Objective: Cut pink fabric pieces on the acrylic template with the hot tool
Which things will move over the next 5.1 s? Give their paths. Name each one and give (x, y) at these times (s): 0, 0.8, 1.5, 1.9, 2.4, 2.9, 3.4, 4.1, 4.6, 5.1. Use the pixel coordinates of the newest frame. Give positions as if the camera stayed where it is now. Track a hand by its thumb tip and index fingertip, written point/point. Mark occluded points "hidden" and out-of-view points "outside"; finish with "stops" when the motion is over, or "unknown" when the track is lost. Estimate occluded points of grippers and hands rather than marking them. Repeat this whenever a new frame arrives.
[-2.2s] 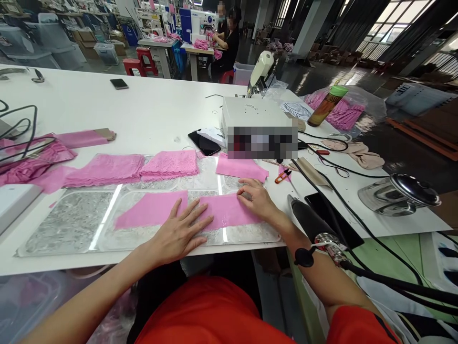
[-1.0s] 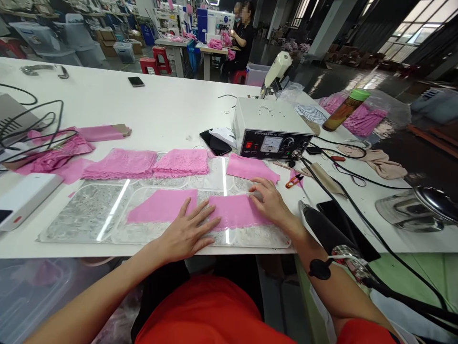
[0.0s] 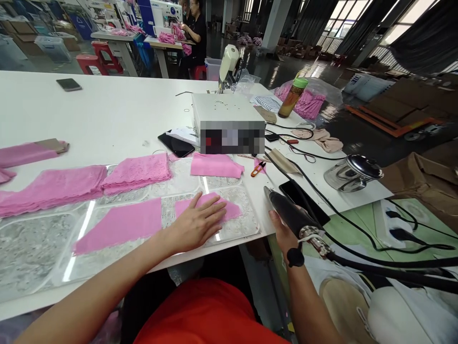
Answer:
black handheld hot cutting tool: (303, 214) (340, 212) (320, 208) (316, 206) (318, 211) (284, 213) (275, 217) (242, 228) (233, 226) (227, 226)
left hand: (220, 227)/(228, 214) (230, 235)/(237, 216) (232, 236)/(238, 216) (232, 236)/(238, 216) (221, 230)/(230, 212) (172, 238)/(187, 234) (177, 237)/(188, 235) (182, 237)/(185, 239) (174, 242)/(187, 240) (182, 238)/(187, 241)

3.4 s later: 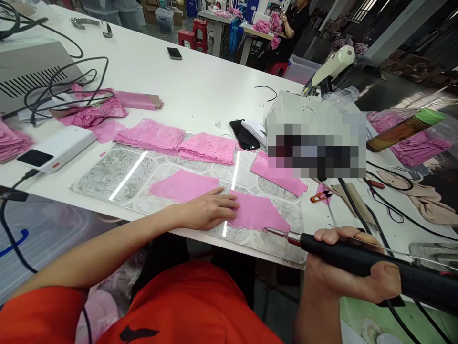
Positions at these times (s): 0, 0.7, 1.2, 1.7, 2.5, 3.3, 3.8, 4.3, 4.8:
black handheld hot cutting tool: (376, 268) (347, 260) (337, 252) (328, 249) (325, 248) (430, 296) (429, 301) (426, 301) (376, 275)
left hand: (226, 219)/(234, 222) (230, 221)/(229, 224) (222, 221)/(231, 225) (231, 222)/(231, 226) (217, 217)/(234, 219) (231, 215)/(240, 208) (232, 213)/(241, 206) (228, 211)/(239, 206) (207, 215)/(229, 220)
right hand: (381, 266)/(356, 244) (344, 255)/(322, 228) (334, 249)/(314, 224) (325, 243)/(307, 220) (323, 243)/(303, 220) (422, 283)/(402, 258) (421, 285)/(397, 259) (418, 284)/(401, 264) (386, 277)/(355, 247)

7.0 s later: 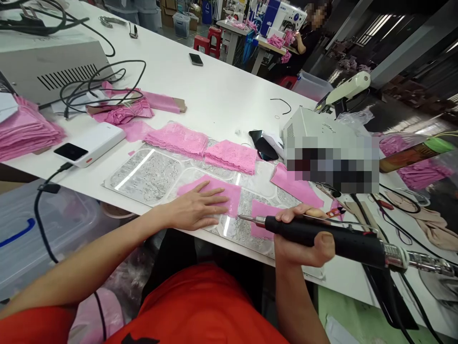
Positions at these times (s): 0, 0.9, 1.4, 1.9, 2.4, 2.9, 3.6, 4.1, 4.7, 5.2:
black handheld hot cutting tool: (329, 239) (319, 232) (275, 208) (234, 195) (244, 195) (319, 208) (306, 210) (230, 192) (224, 191) (224, 190)
left hand: (217, 222)/(228, 213) (212, 214)/(224, 203) (165, 192)/(184, 193) (174, 192)/(184, 193) (170, 187)/(185, 193) (228, 223)/(235, 209) (193, 197)/(210, 192) (162, 192)/(187, 194) stops
right hand: (319, 233)/(308, 215) (306, 224)/(297, 213) (259, 199)/(258, 186) (217, 188)/(216, 177) (229, 188)/(229, 176) (305, 194)/(304, 184) (290, 198)/(289, 187) (215, 188)/(214, 179) (208, 187)/(208, 179) (209, 185)/(210, 179)

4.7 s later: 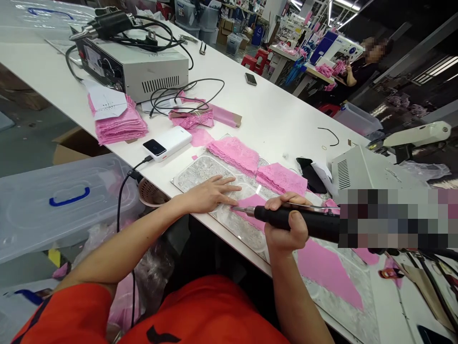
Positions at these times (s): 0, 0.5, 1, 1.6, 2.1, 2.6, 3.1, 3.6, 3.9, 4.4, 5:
black handheld hot cutting tool: (313, 223) (314, 223) (346, 210) (334, 204) (352, 207) (404, 242) (405, 244) (394, 237) (423, 250) (413, 250) (408, 248)
left hand: (217, 197)/(239, 206) (216, 197)/(238, 204) (229, 212)/(239, 206) (228, 213)/(239, 206) (228, 211)/(240, 205) (227, 209)/(241, 204) stops
right hand: (291, 213)/(291, 204) (292, 211)/(296, 205) (326, 194)/(327, 191) (315, 189)/(317, 188) (332, 190)/(333, 190) (374, 221)/(373, 221) (377, 223)/(377, 220) (365, 217)/(366, 218) (388, 234)/(386, 229) (378, 236)/(377, 231) (374, 234)/(372, 230)

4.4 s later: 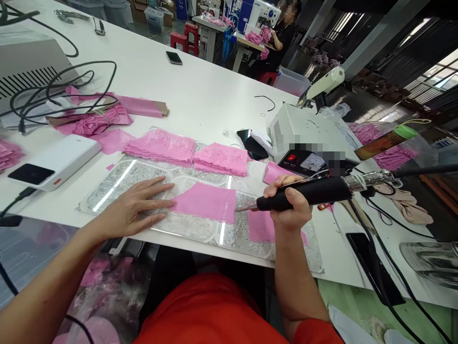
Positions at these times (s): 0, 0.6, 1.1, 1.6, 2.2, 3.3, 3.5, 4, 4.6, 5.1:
black handheld hot cutting tool: (309, 193) (305, 193) (308, 193) (304, 191) (302, 190) (289, 183) (279, 181) (277, 180) (266, 179) (262, 179)
right hand: (286, 191)/(286, 186) (283, 191)/(282, 187) (286, 187)/(286, 185) (281, 185)/(282, 183) (280, 185)/(280, 182) (269, 174)/(269, 173) (259, 172)/(260, 171) (256, 172)/(258, 170) (248, 171)/(250, 169) (244, 170)/(246, 170)

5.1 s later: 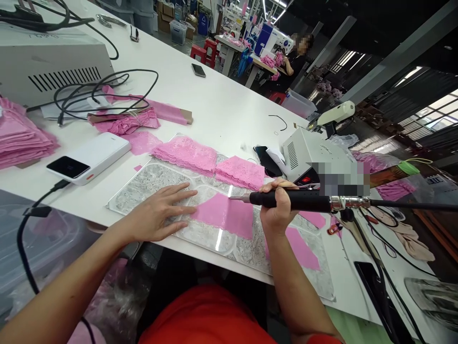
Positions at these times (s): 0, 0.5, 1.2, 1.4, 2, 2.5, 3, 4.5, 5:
black handheld hot cutting tool: (296, 200) (288, 196) (275, 192) (275, 194) (271, 196) (260, 200) (257, 198) (359, 227) (370, 232)
left hand: (185, 222)/(198, 211) (186, 223)/(197, 213) (186, 223)/(196, 214) (187, 224)/(196, 214) (186, 224)/(195, 215) (185, 222)/(195, 215) (186, 222)/(195, 215) (271, 267)/(277, 253) (271, 269)/(278, 257)
right hand: (276, 188)/(278, 188) (269, 186)/(271, 185) (256, 183)/(258, 184) (256, 186)/(257, 185) (252, 188)/(254, 187) (239, 192)/(241, 190) (236, 191)/(238, 190) (338, 215)/(336, 214) (349, 222)/(344, 218)

